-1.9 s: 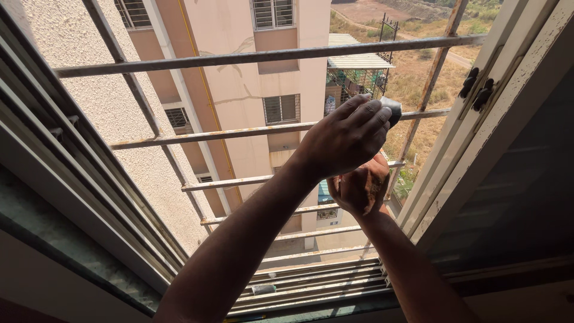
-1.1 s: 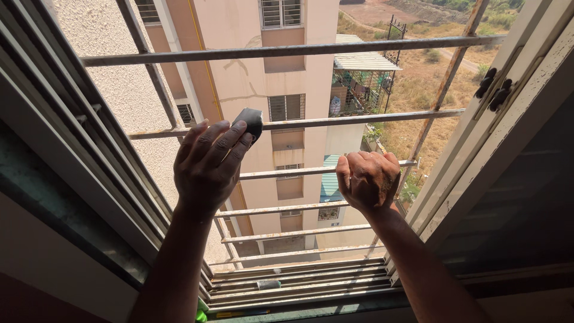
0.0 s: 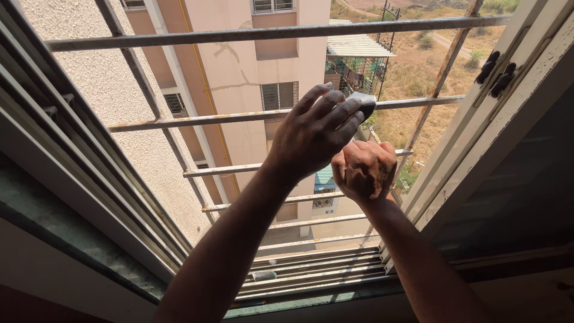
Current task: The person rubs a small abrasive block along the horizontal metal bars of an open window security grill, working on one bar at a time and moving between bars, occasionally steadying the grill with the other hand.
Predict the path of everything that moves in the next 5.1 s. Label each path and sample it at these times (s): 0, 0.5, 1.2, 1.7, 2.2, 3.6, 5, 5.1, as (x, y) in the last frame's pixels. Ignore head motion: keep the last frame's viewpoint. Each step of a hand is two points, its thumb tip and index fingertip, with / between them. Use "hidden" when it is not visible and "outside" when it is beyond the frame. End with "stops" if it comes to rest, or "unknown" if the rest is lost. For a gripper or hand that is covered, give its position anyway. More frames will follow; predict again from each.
dark folded sandpaper piece: (361, 106) (238, 118) (234, 118) (358, 105) (332, 104) (408, 102) (323, 158) (319, 159)
left hand: (349, 123)/(360, 113) (234, 129)/(237, 123) (232, 131)/(233, 125) (347, 126)/(355, 114) (319, 127)/(325, 118) (394, 121)/(400, 113) (322, 178)/(325, 168) (316, 179)/(319, 169)

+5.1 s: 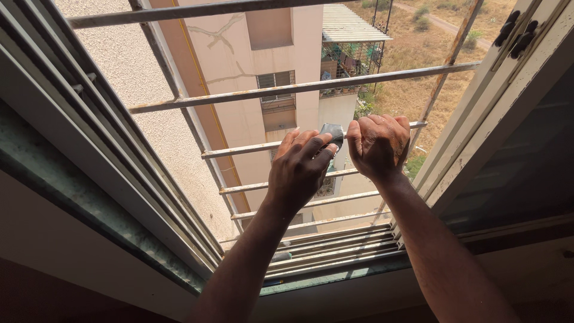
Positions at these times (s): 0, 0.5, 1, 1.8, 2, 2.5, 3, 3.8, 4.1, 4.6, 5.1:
dark folded sandpaper piece: (332, 135) (257, 149) (237, 153) (330, 138) (297, 143) (291, 141) (322, 139) (313, 137) (335, 135) (311, 139) (273, 144)
left hand: (329, 156)/(333, 146) (252, 160)/(254, 154) (234, 161)/(234, 154) (317, 158)/(326, 148) (285, 163)/(293, 155) (286, 158)/(291, 150) (308, 153)/(317, 149) (307, 155)/(314, 146) (328, 151)/(337, 142) (299, 159)/(307, 152) (265, 164)/(271, 157)
right hand: (354, 122)/(361, 137) (354, 121)/(361, 138) (354, 122)/(363, 139) (355, 121)/(360, 136) (355, 121)/(360, 136) (355, 121)/(361, 135) (359, 121)/(361, 133) (355, 121)/(362, 138) (342, 127)/(361, 140) (333, 137)/(361, 142) (342, 128)/(360, 138)

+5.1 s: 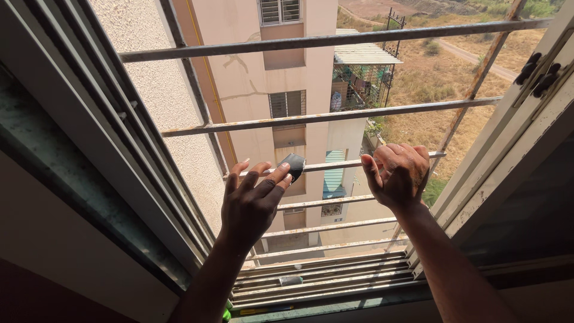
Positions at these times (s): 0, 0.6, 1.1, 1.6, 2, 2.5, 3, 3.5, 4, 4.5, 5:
dark folded sandpaper piece: (291, 167) (367, 155) (278, 172) (343, 164) (351, 164) (314, 170) (341, 167) (326, 170) (421, 164) (345, 166) (344, 168)
left hand: (282, 186)/(289, 180) (353, 177)/(355, 175) (272, 192)/(278, 182) (332, 180)/(340, 174) (340, 180)/(348, 174) (310, 180)/(310, 168) (298, 184)/(287, 168) (301, 184)/(292, 164) (304, 183)/(292, 165) (302, 184)/(293, 164) (299, 185)/(291, 164)
right hand: (360, 154)/(378, 165) (366, 152)/(375, 154) (365, 152)/(373, 156) (362, 161)/(370, 142) (379, 166)/(378, 144) (315, 183)/(316, 167) (345, 173)/(344, 173) (330, 178)/(332, 180) (420, 170)/(420, 176) (346, 175)/(345, 173) (346, 175)/(344, 175)

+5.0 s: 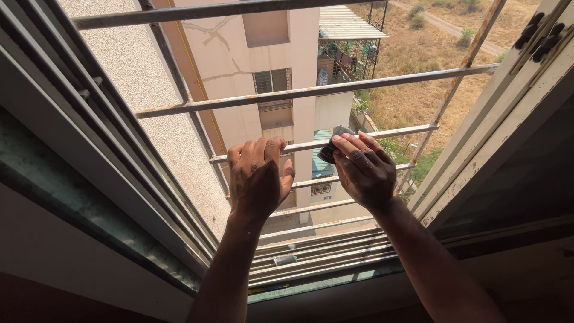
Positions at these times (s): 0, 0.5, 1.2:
dark folded sandpaper piece: (335, 145) (408, 136) (295, 151)
right hand: (337, 152)/(336, 152) (406, 144)/(407, 146) (294, 163)/(292, 156)

